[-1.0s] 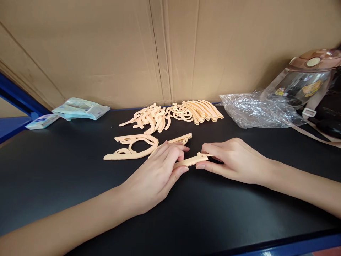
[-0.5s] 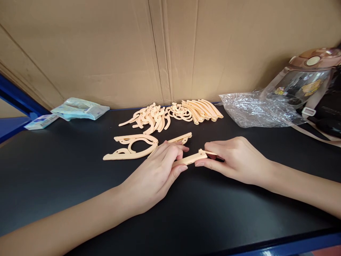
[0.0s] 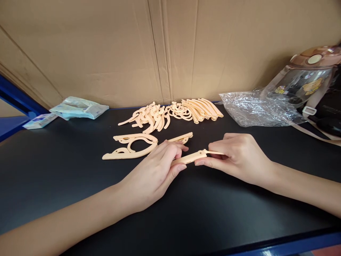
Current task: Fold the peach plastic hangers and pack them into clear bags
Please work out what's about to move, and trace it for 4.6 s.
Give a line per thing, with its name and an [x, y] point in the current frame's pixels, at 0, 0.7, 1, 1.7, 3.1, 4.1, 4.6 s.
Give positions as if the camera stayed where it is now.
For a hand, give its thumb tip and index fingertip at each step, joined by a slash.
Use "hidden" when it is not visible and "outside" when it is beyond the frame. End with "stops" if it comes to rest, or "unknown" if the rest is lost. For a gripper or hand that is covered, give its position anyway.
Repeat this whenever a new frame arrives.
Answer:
right hand: [198, 161]/[223, 164] [197, 163]/[220, 164] [199, 162]/[222, 166] [198, 167]/[219, 163] [199, 174]/[218, 165] [197, 163]/[218, 162] [199, 169]/[218, 167]

